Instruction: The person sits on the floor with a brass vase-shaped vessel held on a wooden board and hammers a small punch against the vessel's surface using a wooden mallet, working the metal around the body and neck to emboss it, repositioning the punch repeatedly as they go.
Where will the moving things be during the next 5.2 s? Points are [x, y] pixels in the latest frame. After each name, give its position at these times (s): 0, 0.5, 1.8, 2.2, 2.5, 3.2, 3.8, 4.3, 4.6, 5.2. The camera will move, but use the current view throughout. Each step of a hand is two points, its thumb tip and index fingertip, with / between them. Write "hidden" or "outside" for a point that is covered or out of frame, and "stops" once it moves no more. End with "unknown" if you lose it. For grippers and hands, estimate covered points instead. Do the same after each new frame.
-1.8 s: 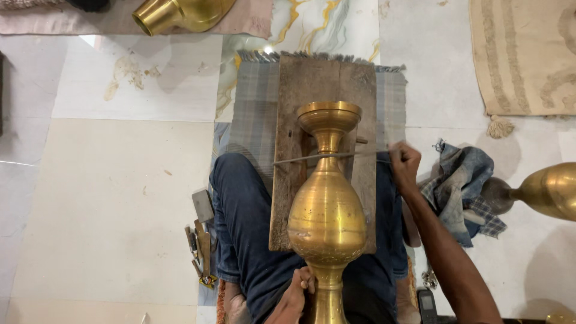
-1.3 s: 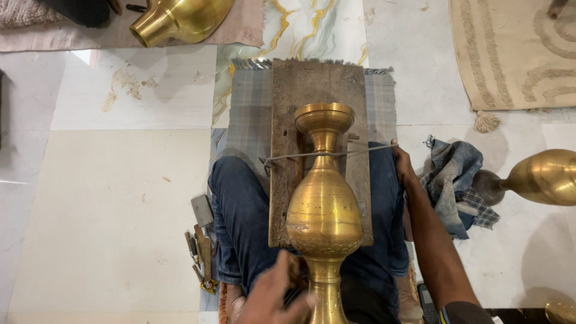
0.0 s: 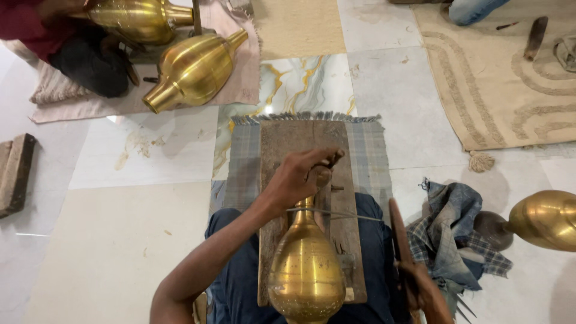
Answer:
wooden mallet stick: [403, 252] [373, 216] [389, 201] [375, 208] [370, 213] [394, 191] [387, 205] [397, 183] [381, 183] [377, 187]
small metal punch: [334, 159] [337, 168] [338, 174] [329, 172] [332, 165] [336, 171] [324, 166] [337, 168] stops
left hand: [327, 169]/[342, 147] [321, 175]/[347, 159] [313, 185]/[334, 168] [323, 183]/[333, 168] [321, 180]/[336, 158] [321, 179]/[333, 165] [310, 181]/[324, 156] [316, 179]/[336, 162] [309, 177]/[333, 159] [317, 181]/[327, 167]
right hand: [384, 249]/[387, 255] [355, 233]/[365, 220] [377, 214]/[383, 208] [379, 237]/[385, 222] [361, 236]/[366, 225] [377, 211]/[385, 206] [376, 226]/[380, 218] [389, 206]/[393, 201] [387, 207]/[392, 196] [401, 215]/[407, 204]

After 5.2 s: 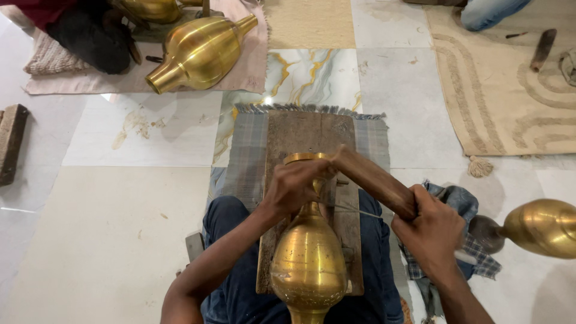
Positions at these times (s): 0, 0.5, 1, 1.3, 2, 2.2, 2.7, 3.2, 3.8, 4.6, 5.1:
wooden mallet stick: [380, 184] [380, 190] [382, 174] [380, 179] [399, 181] [409, 176] [407, 172] [391, 181] [406, 172] [392, 167] [394, 163]
small metal punch: [339, 159] [336, 158] [330, 161] [330, 159] [330, 156] [333, 160] [326, 162] [317, 159] [317, 157] [317, 155] hidden
left hand: [320, 174]/[331, 161] [322, 172]/[338, 149] [323, 170]/[335, 153] [316, 171]/[330, 156] [314, 169]/[330, 151] [314, 170]/[333, 152] [313, 166]/[326, 154] [312, 166]/[317, 152] [312, 164]/[323, 153] [311, 163]/[318, 149] [303, 173]/[315, 152]
right hand: [400, 214]/[407, 203] [370, 217]/[376, 211] [400, 204]/[403, 189] [399, 200]/[404, 189] [388, 204]/[395, 197] [400, 199]/[406, 194] [411, 193]/[419, 183] [407, 202]/[410, 189] [414, 185]/[418, 172] [401, 188]/[406, 179] [409, 178]/[413, 170]

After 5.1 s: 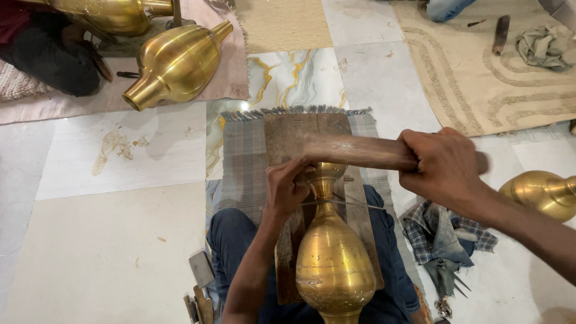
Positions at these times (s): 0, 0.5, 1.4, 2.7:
wooden mallet stick: [392, 155] [401, 162] [393, 149] [361, 150]
left hand: [303, 175]/[314, 153] [305, 178]/[310, 161] [300, 175]/[304, 155] [293, 171]/[298, 159]
right hand: [408, 167]/[411, 159] [409, 172]/[410, 162] [402, 158]/[404, 148] [381, 158]/[382, 144]

